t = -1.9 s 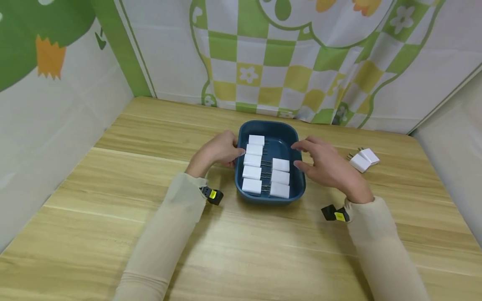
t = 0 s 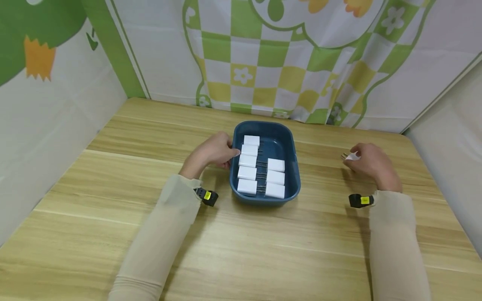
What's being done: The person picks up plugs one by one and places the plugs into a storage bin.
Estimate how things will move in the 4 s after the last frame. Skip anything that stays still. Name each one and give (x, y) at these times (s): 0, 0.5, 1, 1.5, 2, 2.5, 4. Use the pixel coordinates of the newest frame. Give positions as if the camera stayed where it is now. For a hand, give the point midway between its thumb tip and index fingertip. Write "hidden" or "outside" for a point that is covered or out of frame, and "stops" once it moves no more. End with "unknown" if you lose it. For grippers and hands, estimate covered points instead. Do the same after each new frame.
white plug: (352, 157) (351, 157) (350, 160) (350, 159) (350, 160) (347, 154) (334, 147)
right hand: (339, 156) (339, 158) (338, 162) (338, 163) (337, 162) (334, 155) (319, 147)

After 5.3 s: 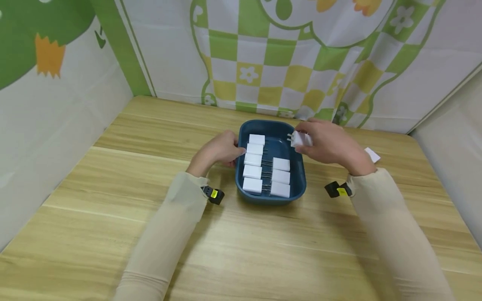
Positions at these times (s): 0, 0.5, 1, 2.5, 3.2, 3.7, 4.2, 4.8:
white plug: (300, 140) (289, 139) (280, 142) (275, 150) (274, 151) stops
right hand: (287, 141) (277, 141) (270, 145) (268, 149) stops

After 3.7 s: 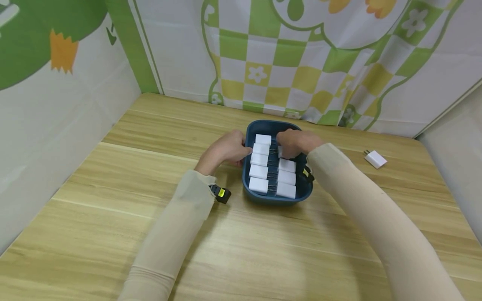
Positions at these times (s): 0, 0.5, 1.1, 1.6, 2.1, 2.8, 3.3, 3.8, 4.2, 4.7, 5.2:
right hand: (275, 152) (275, 150) (275, 151) (275, 149) (273, 141) (291, 142) (311, 146) (330, 150) (346, 148) (360, 151) (363, 156)

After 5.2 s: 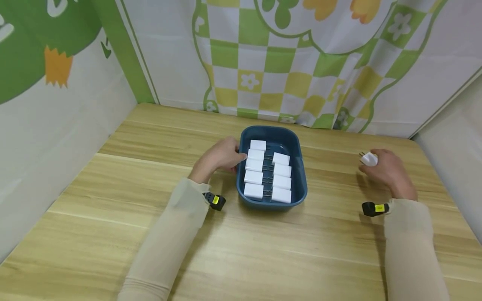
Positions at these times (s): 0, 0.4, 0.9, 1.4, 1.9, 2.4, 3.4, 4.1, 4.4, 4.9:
white plug: (369, 159) (368, 160) (366, 162) (365, 164) (364, 165) (364, 166) (364, 161) (361, 155) (357, 152) (347, 148)
right hand: (357, 158) (355, 162) (358, 164) (358, 166) (356, 165) (353, 166) (353, 161) (350, 154) (344, 150) (333, 146)

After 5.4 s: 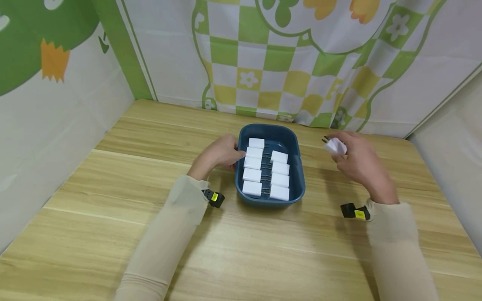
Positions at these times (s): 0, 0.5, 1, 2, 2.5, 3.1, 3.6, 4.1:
white plug: (336, 146) (326, 148) (320, 149) (291, 140) (279, 139) (275, 144) (274, 144) (271, 146)
right hand: (322, 146) (313, 147) (306, 149) (280, 141) (272, 140) (268, 145) (267, 145) (264, 145)

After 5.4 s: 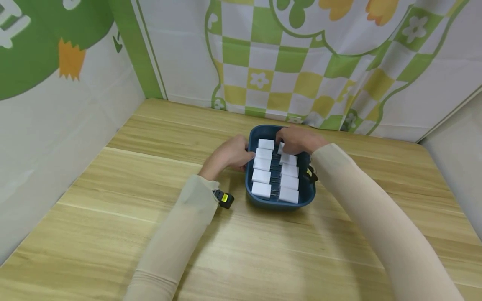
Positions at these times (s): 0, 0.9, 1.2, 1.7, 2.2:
right hand: (273, 146) (296, 147) (301, 162) (304, 171) (307, 172)

